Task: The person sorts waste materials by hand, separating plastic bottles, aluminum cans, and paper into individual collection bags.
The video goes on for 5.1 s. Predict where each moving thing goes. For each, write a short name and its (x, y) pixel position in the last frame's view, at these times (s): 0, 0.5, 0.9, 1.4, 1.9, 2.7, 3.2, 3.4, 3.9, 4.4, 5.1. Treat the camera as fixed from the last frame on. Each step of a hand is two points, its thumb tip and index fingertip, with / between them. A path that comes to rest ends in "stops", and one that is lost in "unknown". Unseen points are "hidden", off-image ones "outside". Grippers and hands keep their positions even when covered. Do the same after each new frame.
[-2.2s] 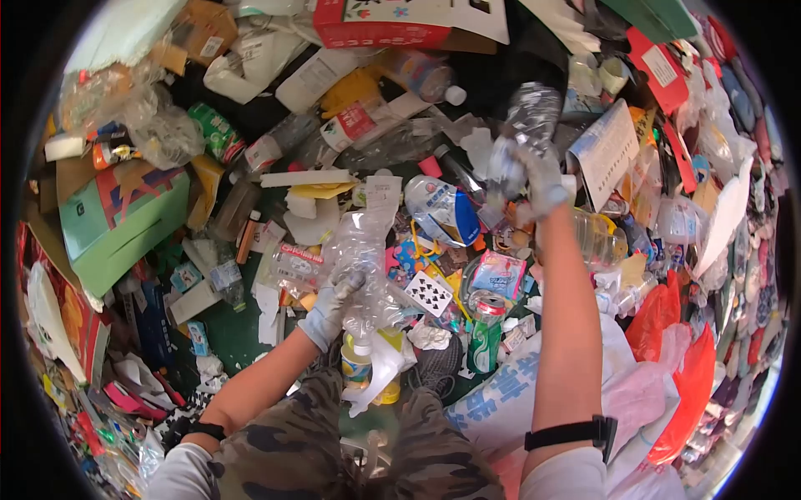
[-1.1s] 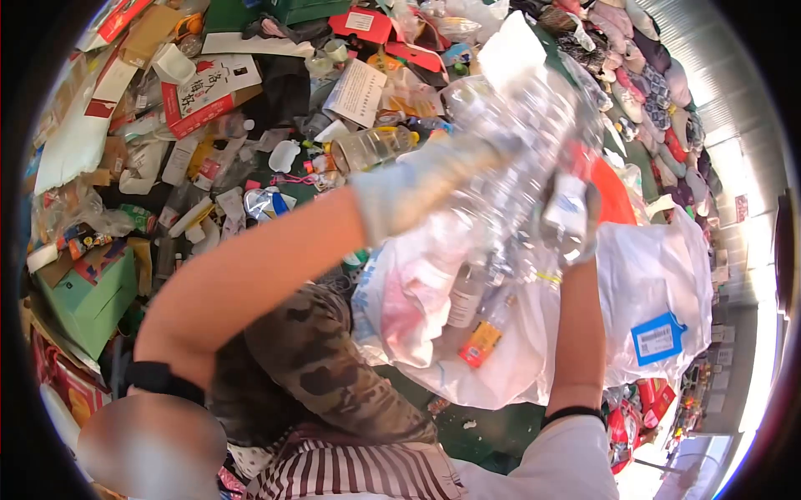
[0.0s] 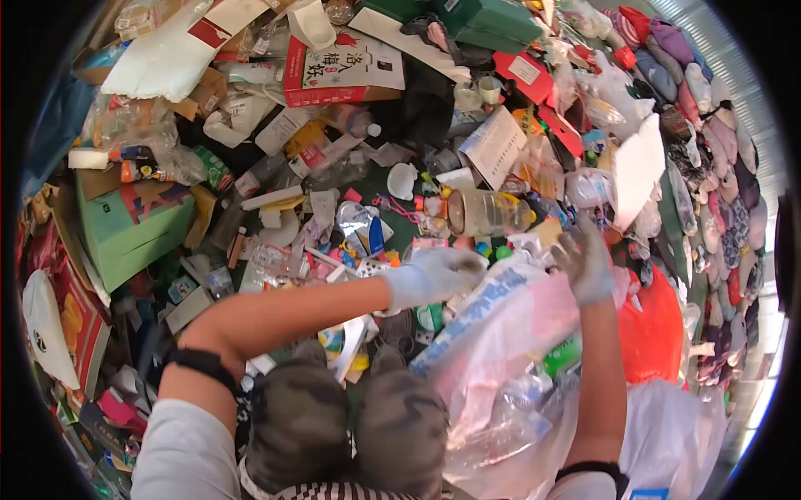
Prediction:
large oil jug with yellow handle: (491, 212) (483, 214) (496, 205) (552, 420) (553, 379) stops
white woven sack with blue print: (513, 362) (513, 362) (513, 362) (513, 362) (513, 362) (513, 362) (513, 362) (513, 362) (489, 369) (495, 352) (490, 366)
small bottle with red label: hidden hidden hidden hidden (500, 188) (509, 194) (498, 208) (492, 215) (609, 366) (504, 415) (504, 415)
clear ribbed bottle with white label: hidden hidden hidden hidden hidden (573, 192) (531, 232) (560, 244) (675, 302) (532, 349) (475, 382)
left hand: (479, 287)/(481, 277) (321, 263)/(323, 262) (334, 274)/(337, 270) (331, 296)/(334, 291) (330, 291)/(334, 287) (352, 273)/(356, 270) (348, 275)/(352, 272) (364, 267)/(366, 265) (514, 384)/(500, 335) (542, 383)/(539, 358) (546, 357)/(542, 338)
right hand: (585, 219)/(576, 217) (488, 208)/(487, 209) (515, 204)/(514, 197) (552, 434)/(585, 423) (585, 270)/(605, 245) (521, 185)/(535, 192) (488, 216)/(506, 213) (500, 207)/(512, 215) (596, 396)/(630, 385) (514, 468)/(516, 454) (438, 471)/(451, 468)

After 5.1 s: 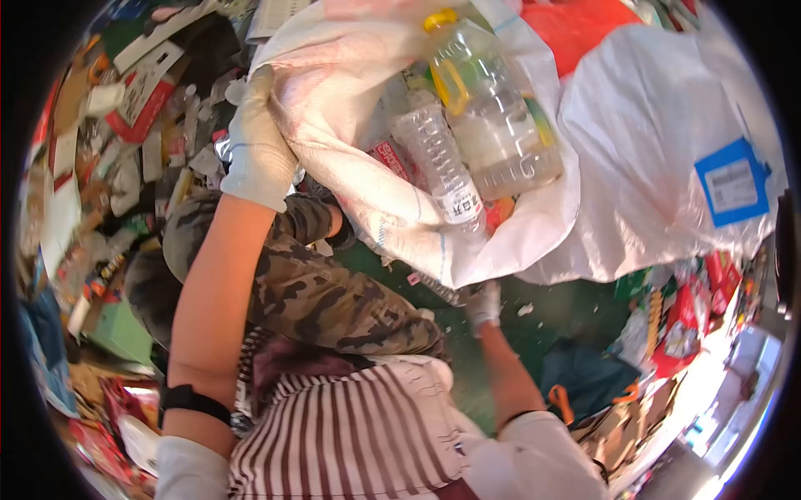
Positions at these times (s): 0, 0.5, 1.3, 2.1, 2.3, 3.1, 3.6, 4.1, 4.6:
white woven sack with blue print: (419, 144) (449, 123) (429, 112) (504, 64) (528, 51) stops
slim clear bottle with white cap: (441, 289) (548, 295) (328, 151) hidden hidden hidden hidden hidden hidden
brownish clear bottle: hidden hidden hidden hidden hidden (173, 239) (181, 256) (86, 230) outside
crushed clear bottle with red lettering: (207, 224) (207, 224) (207, 224) (207, 224) (207, 224) (217, 237) (228, 209) (137, 159) outside
clear bottle with pale blue label: (195, 280) (195, 280) (195, 280) (195, 280) (195, 280) (195, 280) (185, 254) hidden hidden
left hand: (265, 64)/(288, 58) (279, 64)/(305, 57) (179, 117)/(197, 100) (87, 153)/(121, 111) (114, 251)/(117, 241) (197, 231)/(183, 240) (197, 252)/(192, 264) (94, 231)/(113, 194) outside
right hand: (469, 288)/(483, 276) (528, 309)/(535, 295) (528, 67)/(536, 59) outside outside (217, 242)/(201, 228) (216, 223)/(216, 208) (105, 149)/(114, 152) outside

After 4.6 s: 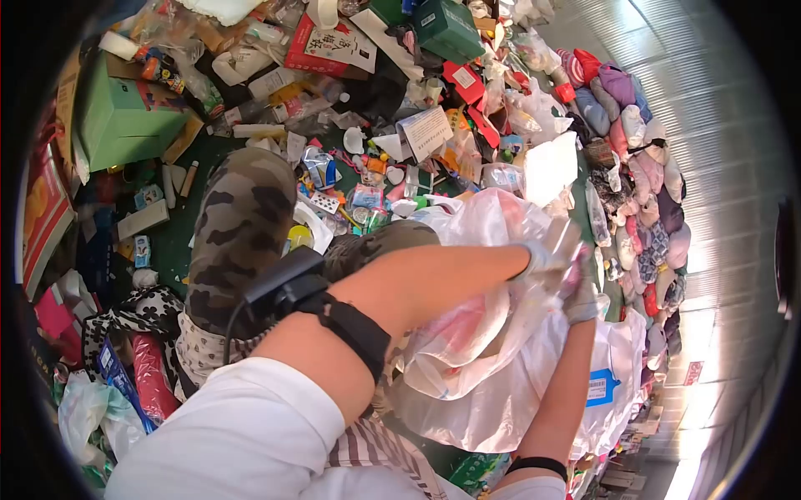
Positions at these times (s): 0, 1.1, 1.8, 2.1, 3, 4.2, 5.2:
water bottle with red and green label: (285, 106) (285, 106) (285, 106) (285, 106) (233, 131) (237, 128) (500, 279)
clear bottle with red and white label: (235, 117) (235, 117) (240, 153) (260, 176) (309, 103) (284, 91) (526, 292)
clear bottle with orange and blue label: (324, 87) (324, 87) (324, 87) (324, 87) (321, 89) (278, 123) (505, 311)
dark bottle with orange label: (164, 78) (164, 78) (164, 78) (164, 78) (164, 78) (255, 111) (491, 236)
left hand: (574, 267)/(552, 253) (137, 173)/(116, 175) (227, 126)/(213, 119) (283, 91)/(278, 84) (249, 133)/(230, 131) (227, 115)/(243, 121) (519, 276)/(500, 251)
right hand: (583, 255)/(566, 251) (310, 182)/(307, 165) (252, 152)/(251, 137) (270, 179)/(274, 158) (319, 115)/(325, 89) (292, 100)/(279, 105) (541, 286)/(526, 278)

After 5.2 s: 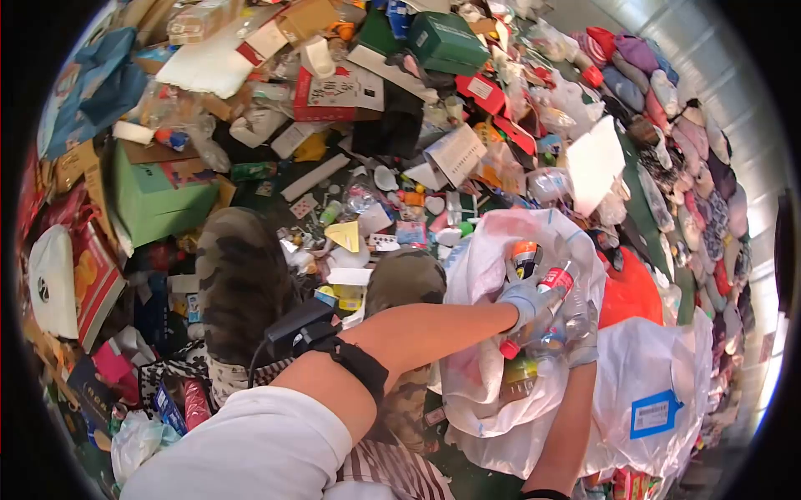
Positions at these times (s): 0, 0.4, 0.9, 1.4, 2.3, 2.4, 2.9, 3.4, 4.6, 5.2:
white woven sack with blue print: (519, 312) (519, 312) (512, 310) (535, 307) (490, 306) stops
black fabric bag: (390, 125) (390, 125) (390, 125) (390, 125) (390, 125) (390, 125) (390, 125) (390, 125) (400, 104) (360, 199)
clear bottle with lime cap: hidden hidden hidden hidden hidden hidden (322, 215) (300, 227) hidden (264, 189)
crushed blue and silver can: hidden hidden hidden hidden hidden hidden (303, 220) (280, 218) (280, 218) hidden
left hand: (562, 299)/(541, 272) (551, 297)/(538, 270) (500, 242)/(493, 234) (467, 220)/(469, 207) (281, 234)/(283, 236) (290, 227)/(292, 229) (305, 221)/(304, 221) (276, 222)/(258, 218) (301, 232)/(305, 222) (256, 182)/(267, 182)
right hand: (593, 303)/(576, 296) (573, 286)/(579, 274) (529, 281)/(556, 250) (561, 268)/(565, 258) (430, 173)/(432, 165) (419, 184)/(425, 176) (315, 199)/(325, 185) (407, 164)/(419, 157) (391, 125)/(399, 112) (340, 245)/(336, 242)

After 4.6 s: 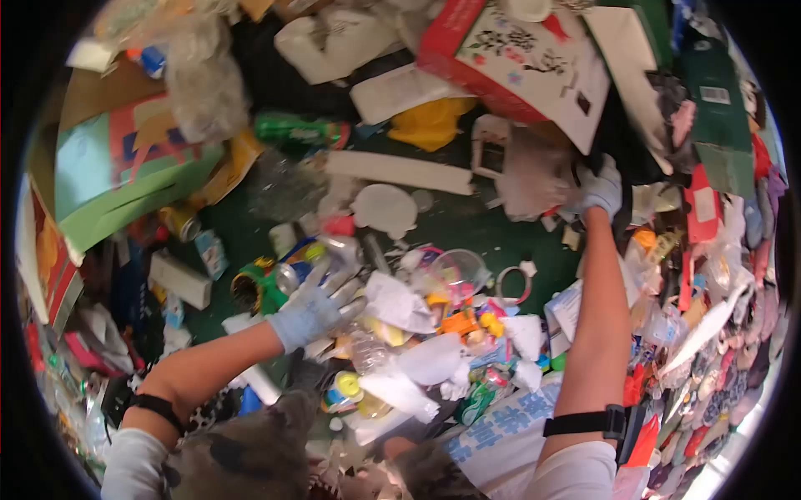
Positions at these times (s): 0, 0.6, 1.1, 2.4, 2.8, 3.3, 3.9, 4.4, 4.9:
black fabric bag: (613, 144) (470, 273) (417, 322) (422, 318) stops
clear bottle with lime cap: hidden (287, 244) (313, 293) outside outside outside hidden hidden hidden
left hand: (345, 316)/(359, 301) (263, 241)/(296, 231) (286, 283)/(332, 277) (222, 475)/(215, 457) (257, 479)/(259, 464) (274, 479)/(277, 466) (219, 452)/(222, 441) (182, 459)/(177, 446) (204, 442)/(205, 429)
right hand: (583, 172)/(604, 156) (399, 371)/(396, 350) (414, 451)/(418, 425) outside outside outside outside outside outside

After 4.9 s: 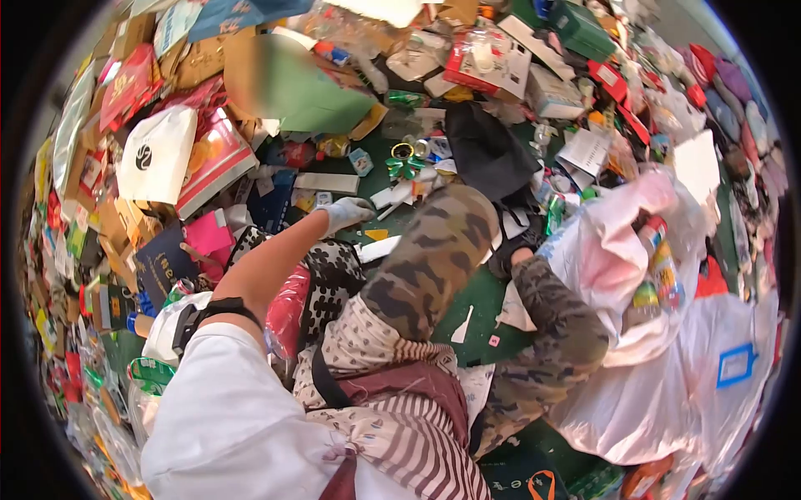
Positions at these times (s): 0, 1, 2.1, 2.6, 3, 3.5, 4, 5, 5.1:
black fabric bag: (491, 152) (553, 139) (599, 128) stops
crushed blue and silver can: hidden (431, 141) (471, 177) (465, 182) (428, 167) (475, 124) (489, 119) hidden hidden
yellow drink can: (333, 146) (333, 146) (333, 146) (342, 141) (350, 155) (382, 131) (461, 83) (207, 435) (202, 447)
left hand: (374, 217)/(373, 215) (422, 211)/(417, 193) (465, 177)/(464, 173) (341, 142)/(342, 132) (358, 160)/(352, 148) (452, 111)/(456, 105) (466, 94)/(439, 90) (168, 428)/(146, 420) (143, 405)/(119, 396)
right hand: (573, 496)/(576, 492) (590, 139)/(597, 136) (483, 167)/(476, 171) (472, 177)/(472, 176) (432, 163)/(431, 160) (471, 121)/(464, 122) (487, 99)/(477, 90) (467, 133)/(467, 126) (486, 134)/(487, 127)

